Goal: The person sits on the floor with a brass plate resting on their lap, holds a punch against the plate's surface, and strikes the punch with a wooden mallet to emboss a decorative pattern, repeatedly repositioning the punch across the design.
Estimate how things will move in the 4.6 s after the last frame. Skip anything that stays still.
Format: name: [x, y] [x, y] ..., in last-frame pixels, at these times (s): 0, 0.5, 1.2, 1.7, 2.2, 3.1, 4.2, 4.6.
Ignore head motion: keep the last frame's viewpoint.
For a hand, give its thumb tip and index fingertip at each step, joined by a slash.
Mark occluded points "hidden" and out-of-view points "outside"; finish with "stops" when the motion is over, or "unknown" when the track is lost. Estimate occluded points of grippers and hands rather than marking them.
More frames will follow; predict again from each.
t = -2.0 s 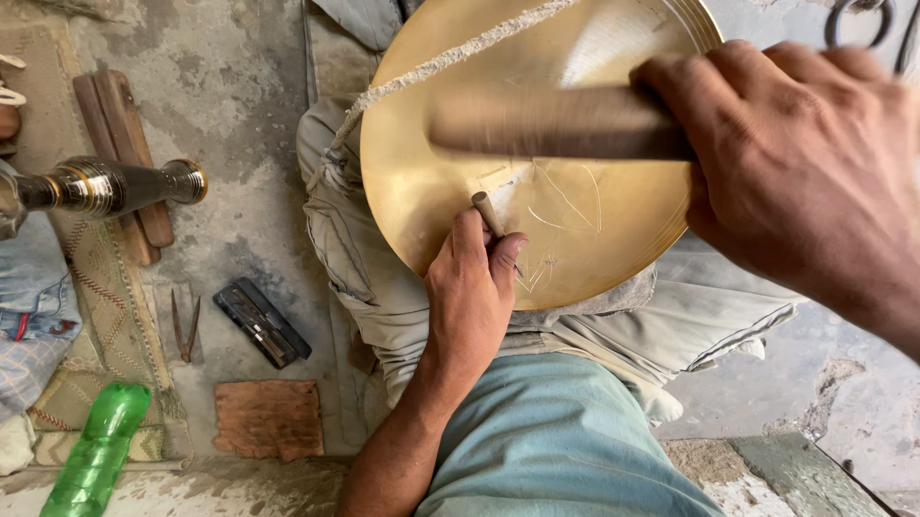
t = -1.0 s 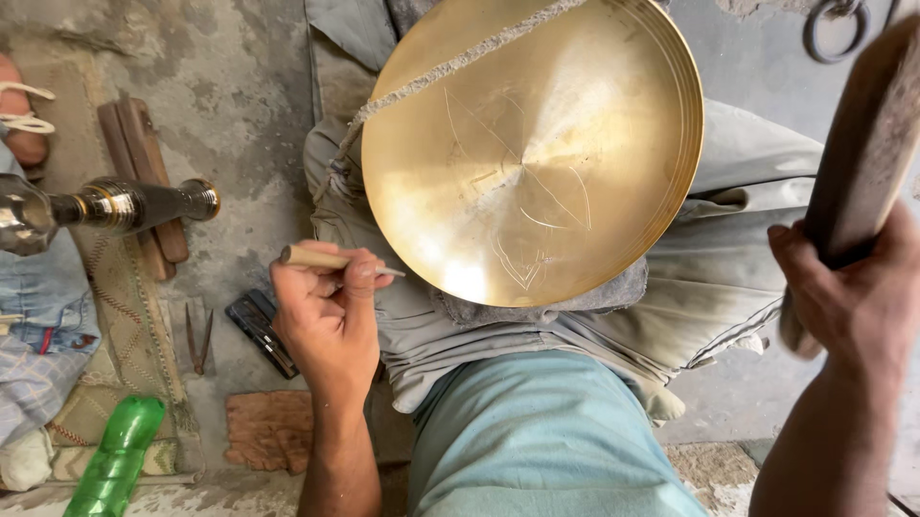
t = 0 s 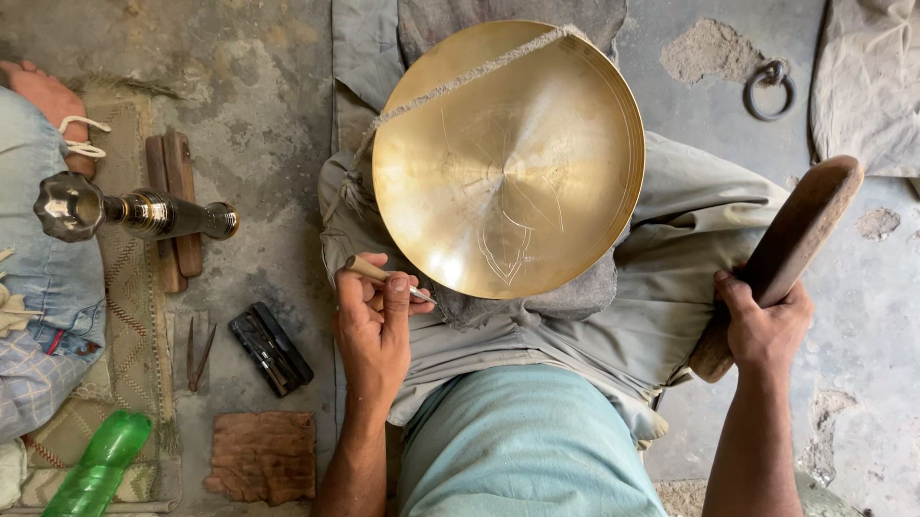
metal punch: [384, 277] [487, 170] [457, 182] [455, 195] [441, 202] [439, 205] [440, 207] [448, 209]
wooden mallet stick: [781, 261] [771, 249] [783, 123] [791, 197] [784, 212] stops
left hand: [400, 277]/[391, 261] [508, 180]/[487, 153] [480, 194]/[459, 169] [480, 204]/[459, 185] [463, 208]/[446, 192] [463, 212]/[445, 196] [464, 214]/[446, 198] [470, 216]/[452, 200]
right hand: [725, 270]/[743, 270] [719, 265]/[739, 269] [732, 173]/[767, 149] [764, 193]/[768, 192] [764, 201]/[771, 195] [762, 204]/[773, 193] [759, 202]/[771, 190] [757, 195]/[765, 193]

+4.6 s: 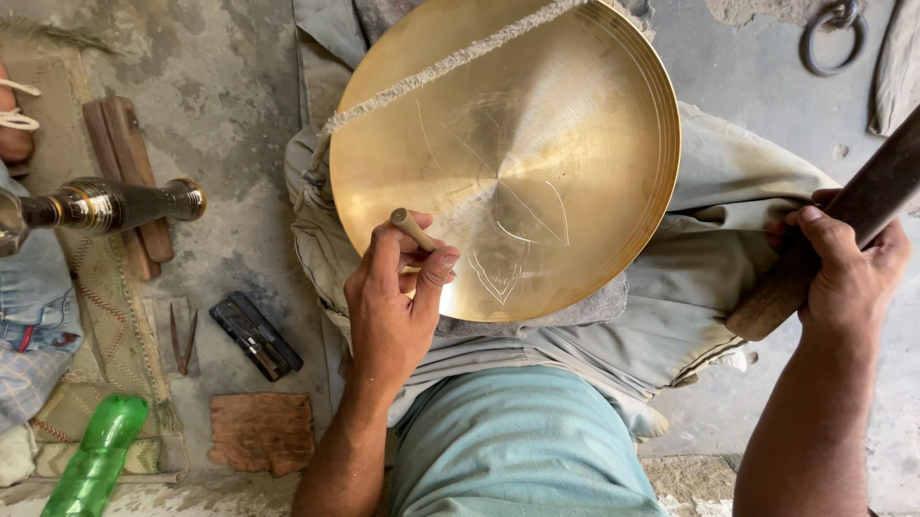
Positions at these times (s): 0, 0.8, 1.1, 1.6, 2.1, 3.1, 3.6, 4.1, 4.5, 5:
metal punch: [423, 238] [496, 181] [505, 173] [508, 168] [501, 177] [498, 185] [488, 195] [481, 205] [480, 215] [475, 218]
wooden mallet stick: [841, 230] [866, 204] [826, 108] [681, 101] [666, 110] [635, 109] [614, 111] [603, 79] [572, 138] [558, 118]
left hand: [450, 250]/[429, 224] [519, 198]/[496, 152] [525, 198]/[508, 141] [524, 196]/[504, 144] [524, 202]/[500, 156] [519, 207]/[494, 167] [515, 211]/[483, 177] [511, 218]/[478, 198] [509, 226]/[478, 212] [510, 231]/[475, 224]
right hand: [809, 210]/[820, 206] [800, 215]/[835, 186] [750, 194]/[766, 163] [712, 147]/[730, 56] [731, 140]/[709, 64] [719, 121]/[678, 59] [688, 135]/[655, 56] [674, 128]/[653, 46] [649, 143]/[612, 73] [652, 140]/[621, 97]

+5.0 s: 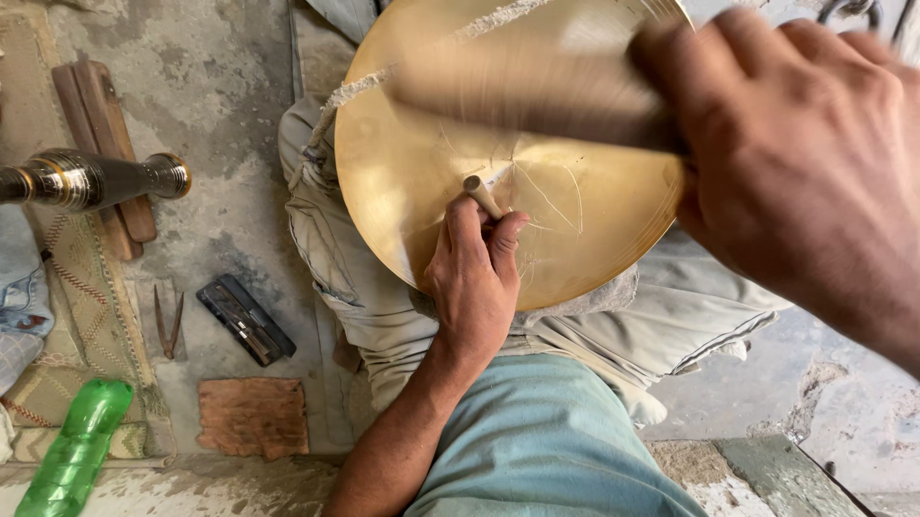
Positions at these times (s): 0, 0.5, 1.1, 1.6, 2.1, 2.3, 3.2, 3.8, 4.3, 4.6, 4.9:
metal punch: [487, 203] [494, 217] [517, 158] [524, 158] [530, 164] [532, 167] [531, 183] [530, 196] [532, 198] [533, 202] [534, 209]
wooden mallet stick: [589, 95] [616, 143] [784, 136] [718, 117] [756, 117] [756, 118] [739, 142] [722, 163] [725, 163] [731, 170] [700, 191]
left hand: [526, 217]/[487, 208] [530, 221]/[495, 224] [543, 188]/[520, 138] [543, 190]/[528, 136] [545, 196]/[533, 140] [546, 201]/[536, 144] [540, 215]/[539, 156] [541, 225]/[538, 172] [538, 230]/[539, 177] [534, 234]/[536, 183] [529, 238]/[538, 194]
right hand: [691, 122]/[662, 72] [688, 148]/[660, 51] [788, 200]/[820, 116] [743, 177]/[759, 77] [750, 185]/[754, 90] [747, 193]/[763, 97] [735, 224]/[746, 138] [723, 212]/[753, 139] [729, 220]/[753, 147] [714, 229]/[724, 151] [721, 250]/[725, 178]

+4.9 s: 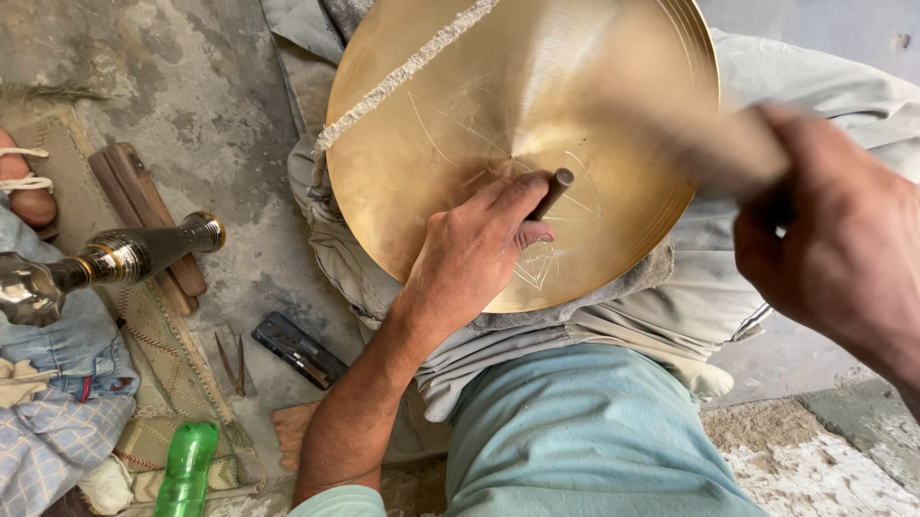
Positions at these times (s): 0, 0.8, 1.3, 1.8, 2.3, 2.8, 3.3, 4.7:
metal punch: [546, 200] [527, 158] [550, 153] [543, 148] [564, 154] [574, 164] [578, 174] [573, 194]
wooden mallet stick: [726, 144] [811, 180] [810, 151] [818, 148] [747, 150] [722, 185] [717, 201] [714, 211]
left hand: [547, 230]/[547, 183] [551, 183]/[534, 117] [562, 184]/[557, 122] [563, 183]/[550, 111] [569, 186]/[575, 130] [569, 189]/[584, 134] [558, 196]/[587, 150] [543, 213]/[583, 174]
right hand: [761, 203]/[751, 124] [739, 252]/[782, 216] [753, 218]/[813, 175] [754, 218]/[815, 180] [768, 202]/[813, 133] [750, 236]/[793, 179] [720, 255]/[773, 199] [669, 269]/[734, 210]

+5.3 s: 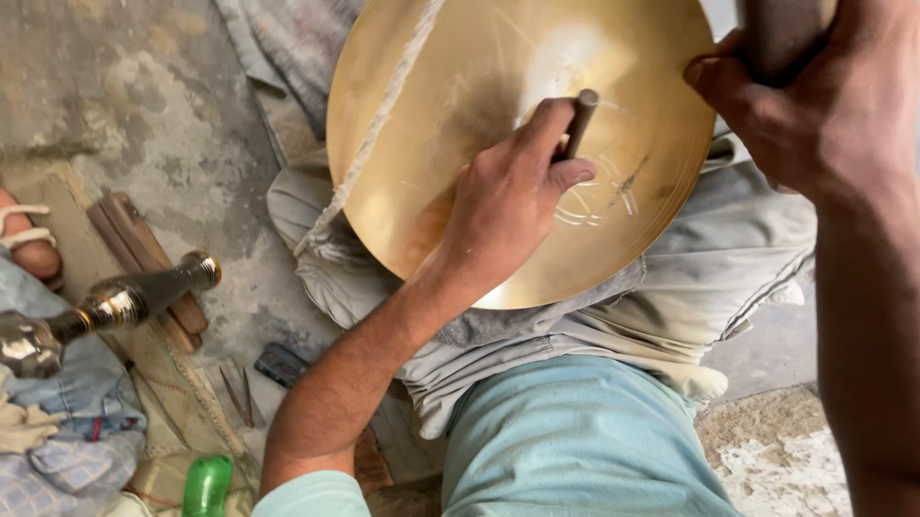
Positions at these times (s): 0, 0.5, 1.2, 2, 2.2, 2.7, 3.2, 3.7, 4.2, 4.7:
metal punch: [575, 131] [588, 167] [586, 167] [588, 187] [584, 191] [586, 197] [577, 219] [581, 220] [525, 209] [396, 291]
wooden mallet stick: [783, 36] [812, 142] [845, 125] [748, 179] [810, 164] [790, 165] [728, 211] [727, 218] [738, 233] [776, 106]
round brass plate: [519, 126] [530, 144] stops
left hand: [594, 168]/[575, 108] [602, 203]/[592, 132] [599, 209]/[587, 145] [590, 221]/[593, 167] [588, 224]/[591, 168] [582, 230]/[591, 173] [584, 250]/[590, 208] [584, 252]/[582, 209] [553, 227]/[544, 198] [418, 292]/[399, 269]
right hand: [715, 70]/[758, 23] [790, 201]/[851, 101] [827, 194]/[852, 101] [801, 218]/[834, 137] [793, 232]/[815, 148] [780, 219]/[809, 148] [766, 236]/[801, 160] [774, 261]/[789, 177] [767, 273]/[782, 201] [713, 191]/[751, 129]

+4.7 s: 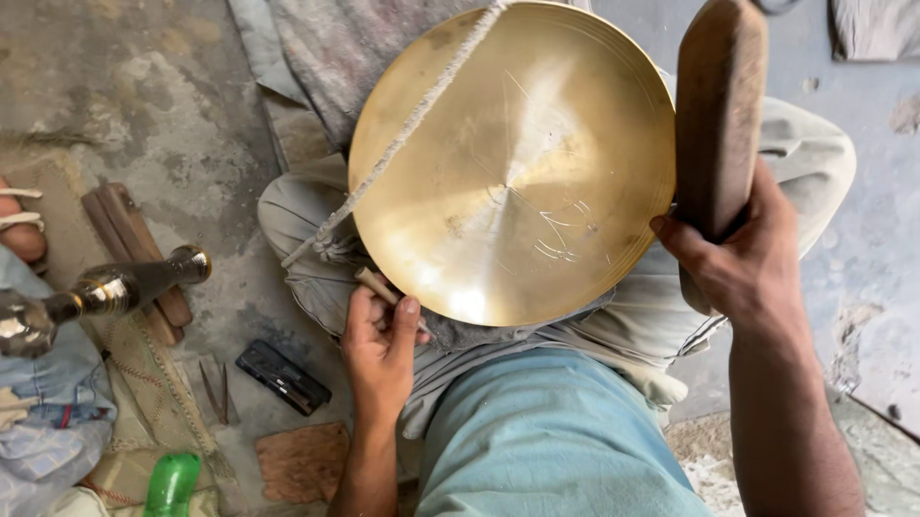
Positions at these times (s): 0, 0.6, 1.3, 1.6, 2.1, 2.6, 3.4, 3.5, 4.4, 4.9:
metal punch: [388, 294] [283, 229] [460, 196] [488, 191] [501, 183] [504, 191] [528, 205] [528, 206] [509, 219] [487, 218]
wooden mallet stick: [716, 158] [650, 180] [744, 178] [749, 149] [726, 143] [734, 140] [682, 213] [686, 206] [650, 201] [654, 201]
round brass plate: [512, 167] [481, 173] stops
left hand: [407, 296]/[392, 275] [318, 227]/[290, 206] [486, 217]/[460, 169] [502, 215]/[487, 166] [510, 208]/[503, 161] [512, 219]/[506, 171] [502, 220]/[536, 186] [498, 222]/[536, 187] [488, 234]/[514, 200] [483, 237]/[486, 200]
right hand: [666, 224]/[697, 175] [609, 240]/[638, 191] [699, 242]/[719, 190] [722, 216]/[766, 142] [705, 209]/[751, 128] [699, 210]/[752, 125] [660, 262]/[701, 193] [660, 260]/[699, 192] [662, 256]/[676, 182] [671, 217]/[642, 148]

